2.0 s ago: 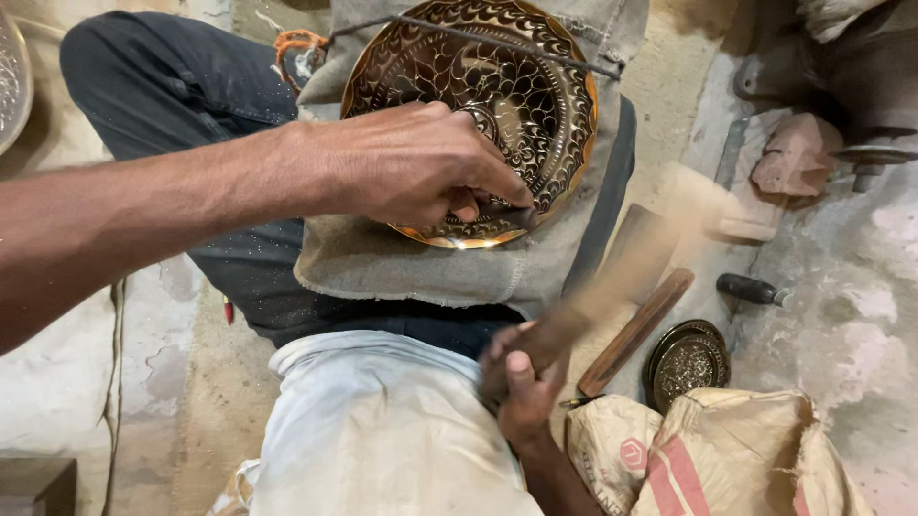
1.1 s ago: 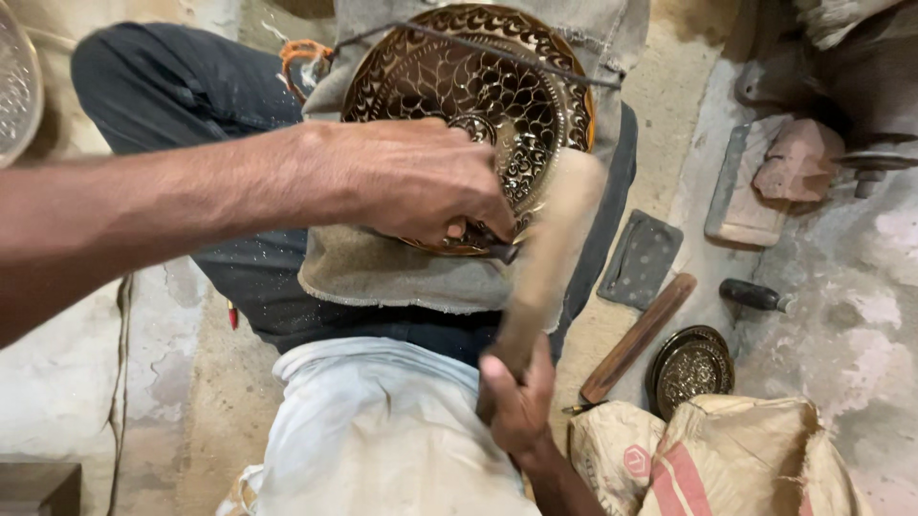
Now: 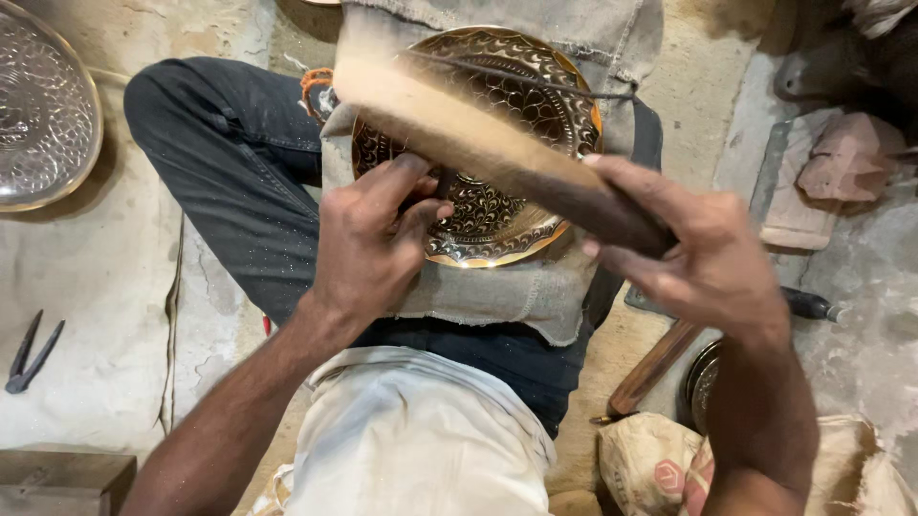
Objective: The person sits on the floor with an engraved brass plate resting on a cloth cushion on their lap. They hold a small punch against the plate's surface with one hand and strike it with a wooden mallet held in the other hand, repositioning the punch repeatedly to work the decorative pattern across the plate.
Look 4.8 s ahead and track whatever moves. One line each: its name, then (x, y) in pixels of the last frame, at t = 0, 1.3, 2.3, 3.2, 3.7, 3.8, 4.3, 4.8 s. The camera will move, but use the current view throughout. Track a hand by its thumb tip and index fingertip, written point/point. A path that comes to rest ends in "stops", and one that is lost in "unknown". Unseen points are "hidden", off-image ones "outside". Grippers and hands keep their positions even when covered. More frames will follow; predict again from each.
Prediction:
long wooden mallet: (502, 158) (513, 130) (616, 128) (620, 122) (520, 151) (619, 127) (527, 164) (612, 144)
small metal punch: (445, 182) (454, 174) (462, 171) (471, 170) (469, 178) (475, 175) (469, 174) (474, 167)
left hand: (440, 195)/(448, 145) (445, 201)/(449, 151) (441, 190)/(464, 144) (453, 203)/(469, 153) (447, 198)/(469, 161) (440, 198)/(470, 157) (443, 197)/(479, 153) (452, 189)/(473, 140)
right hand: (588, 234)/(600, 159) (577, 256)/(604, 171) (607, 264)/(630, 205) (611, 254)/(623, 193) (590, 274)/(595, 221) (603, 270)/(610, 218) (596, 281)/(597, 234) (614, 271)/(625, 222)

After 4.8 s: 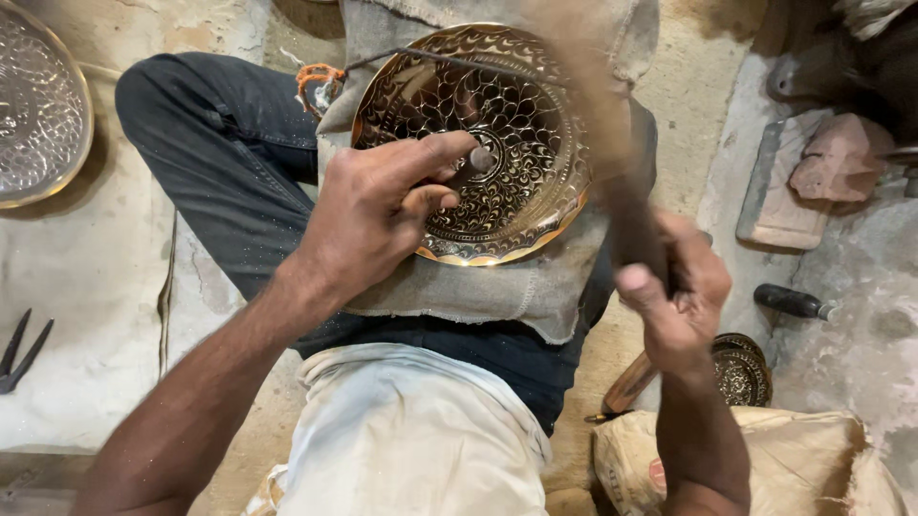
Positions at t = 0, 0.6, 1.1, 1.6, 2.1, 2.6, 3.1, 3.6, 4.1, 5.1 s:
long wooden mallet: (608, 143) (673, 191) (644, 246) (575, 242) (615, 274) (629, 250) (599, 223) (608, 256) (624, 258) (584, 252)
small metal punch: (470, 165) (495, 172) (500, 173) (502, 176) (506, 181) (511, 181) (515, 181) (516, 177) (521, 180) (523, 182)
left hand: (448, 187)/(470, 138) (449, 180)/(509, 159) (447, 182)/(510, 152) (441, 179)/(504, 156) (443, 186)/(511, 162) (462, 190)/(520, 161) (482, 191)/(527, 161) (482, 195)/(523, 160) (487, 197)/(534, 160) (486, 192)/(542, 159)
right hand: (610, 270)/(621, 221) (610, 312)/(607, 279) (577, 332)/(592, 308) (557, 348)/(573, 328) (567, 336)/(575, 320) (560, 328)/(577, 311) (554, 320)/(564, 301) (564, 334)/(571, 316) (569, 351)/(570, 328) (539, 344)/(553, 322)

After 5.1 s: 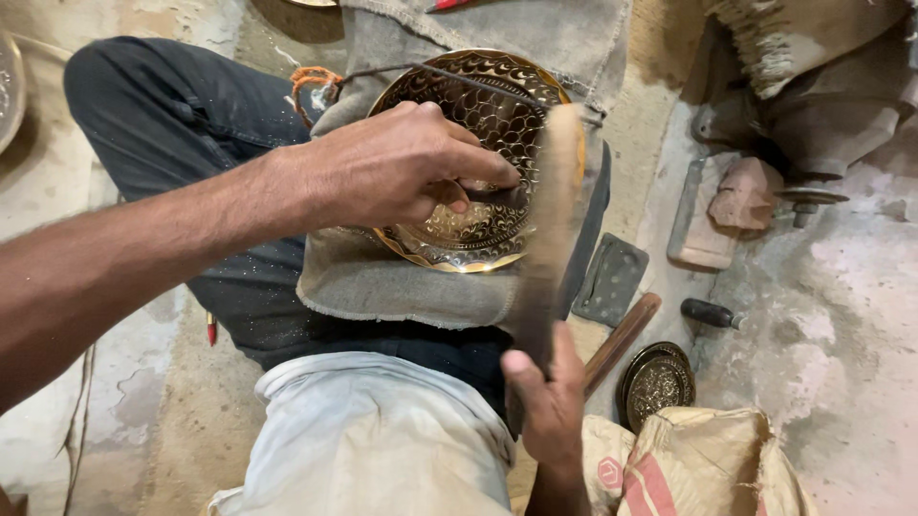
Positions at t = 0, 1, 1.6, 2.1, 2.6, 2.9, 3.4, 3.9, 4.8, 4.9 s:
long wooden mallet: (546, 265) (596, 268) (595, 276) (646, 303) (572, 290) (585, 295) (582, 299) (554, 272) (723, 237) (691, 161)
small metal punch: (499, 196) (503, 197) (513, 191) (512, 199) (510, 201) (514, 203) (514, 201) (519, 198) (370, 27) outside
left hand: (463, 204)/(518, 177) (470, 200)/(522, 178) (472, 202)/(528, 181) (466, 196)/(529, 180) (463, 202)/(527, 189) (470, 206)/(530, 190) (478, 207)/(530, 189) (477, 196)/(532, 180) (412, 23)/(412, 6) (363, 56)/outside
right hand: (505, 352)/(516, 331) (515, 348)/(528, 330) (530, 357)/(538, 331) (526, 356)/(537, 326) (508, 359)/(509, 342) (519, 362)/(519, 347) (516, 359)/(515, 342) (541, 369)/(543, 344) (573, 305)/(624, 284) (560, 247)/(610, 235)

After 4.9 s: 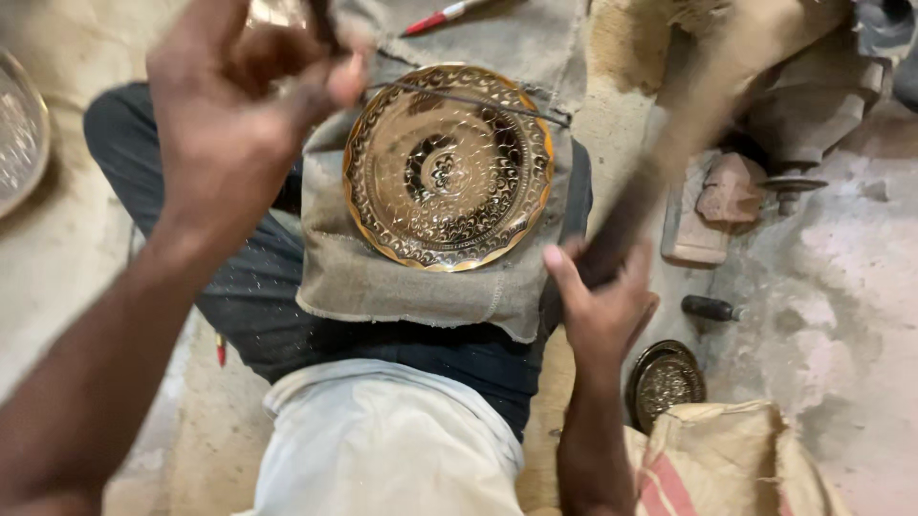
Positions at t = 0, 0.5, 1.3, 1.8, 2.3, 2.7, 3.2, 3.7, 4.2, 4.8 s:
long wooden mallet: (667, 158) (609, 61) (487, 142) (482, 174) (473, 109) (452, 116) (466, 172) (460, 148) (452, 174) (429, 133)
small metal punch: (324, 26) (373, 182) (435, 206) (428, 211) (427, 210) (424, 211) (424, 217) (416, 213) stops
left hand: (348, 79)/(321, 20) (400, 215)/(392, 164) (441, 229)/(443, 187) (436, 233)/(435, 196) (425, 233)/(431, 187) (425, 233)/(431, 190) (424, 234)/(433, 196) (424, 241)/(425, 204) (421, 235)/(422, 200) (419, 238)/(423, 212)
right hand: (551, 249)/(599, 234) (548, 127)/(599, 102) (575, 229)/(581, 157) (566, 237)/(553, 172) (562, 227)/(554, 154) (562, 233)/(554, 162) (559, 233)/(544, 169) (566, 228)/(556, 158) (547, 220)/(533, 156) (545, 226)/(535, 153)

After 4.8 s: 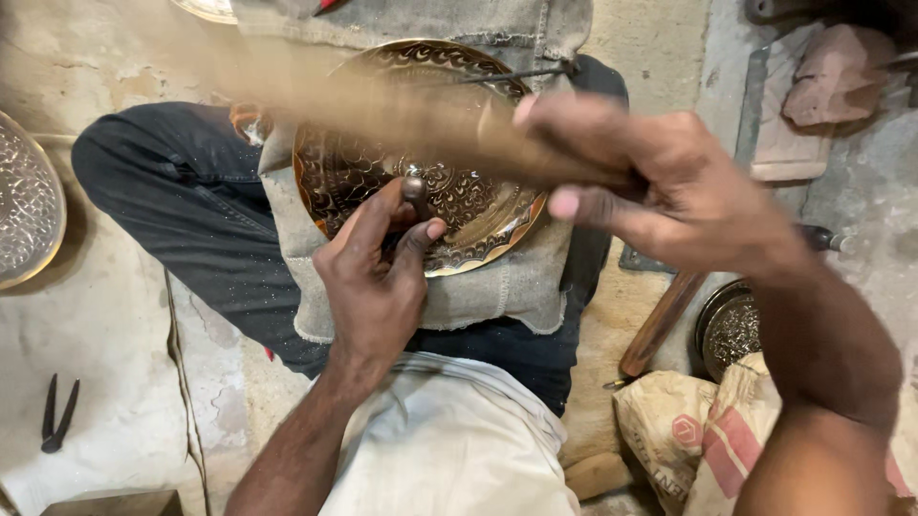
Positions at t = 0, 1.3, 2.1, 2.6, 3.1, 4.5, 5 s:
long wooden mallet: (402, 112) (653, 89) (522, 128) (494, 119) (554, 102) (616, 45) (628, 105)
small metal punch: (416, 198) (475, 193) (460, 192) (457, 191) (461, 192) (436, 158) (486, 171)
left hand: (425, 221)/(423, 194) (463, 224)/(479, 171) (451, 216)/(460, 173) (452, 218)/(457, 174) (452, 219)/(459, 170) (449, 193)/(454, 139) (460, 194)/(492, 145)
right hand: (557, 198)/(535, 109) (629, 190)/(660, 106) (601, 197)/(618, 104) (599, 221)/(603, 140) (609, 215)/(619, 127) (569, 148)/(617, 100) (629, 205)/(693, 132)

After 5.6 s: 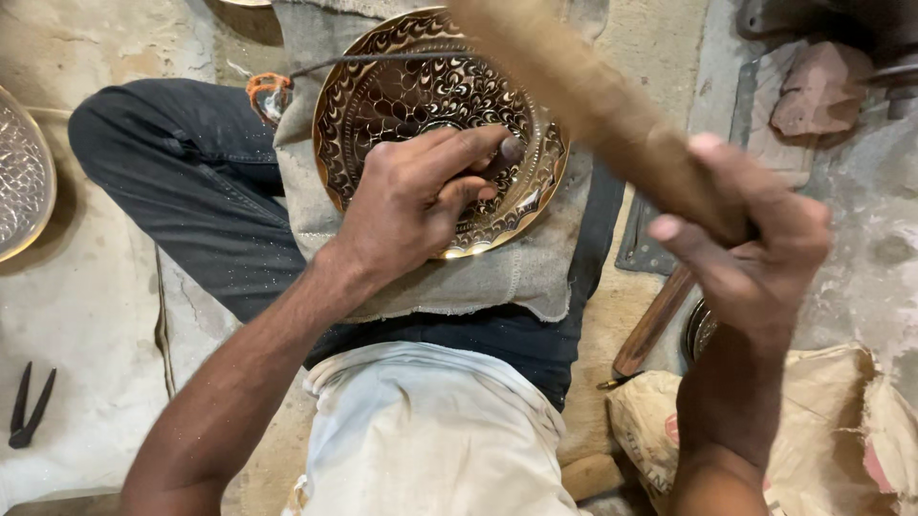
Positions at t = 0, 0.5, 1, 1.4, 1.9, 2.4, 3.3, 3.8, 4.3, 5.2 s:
long wooden mallet: (602, 112) (655, 113) (655, 121) (669, 112) (646, 122) (594, 134) (657, 129) (700, 114) (565, 145) (602, 140)
small metal punch: (503, 156) (505, 151) (507, 154) (510, 153) (518, 168) (517, 163) (517, 165) (522, 167) (513, 175) (507, 178)
left hand: (478, 178)/(499, 128) (471, 172)/(505, 130) (473, 170)/(511, 136) (469, 168)/(515, 132) (492, 185)/(531, 142) (500, 193)/(524, 142) (492, 185)/(521, 141) (477, 184)/(527, 141) (481, 188)/(524, 148) (491, 207)/(514, 154)
right hand: (653, 217)/(699, 145) (661, 225)/(702, 158) (659, 217)/(712, 144) (650, 223)/(690, 166) (654, 237)/(711, 173) (644, 249)/(686, 192) (654, 238)/(703, 173) (654, 239)/(697, 175) (636, 255)/(672, 198) (623, 273)/(671, 221)

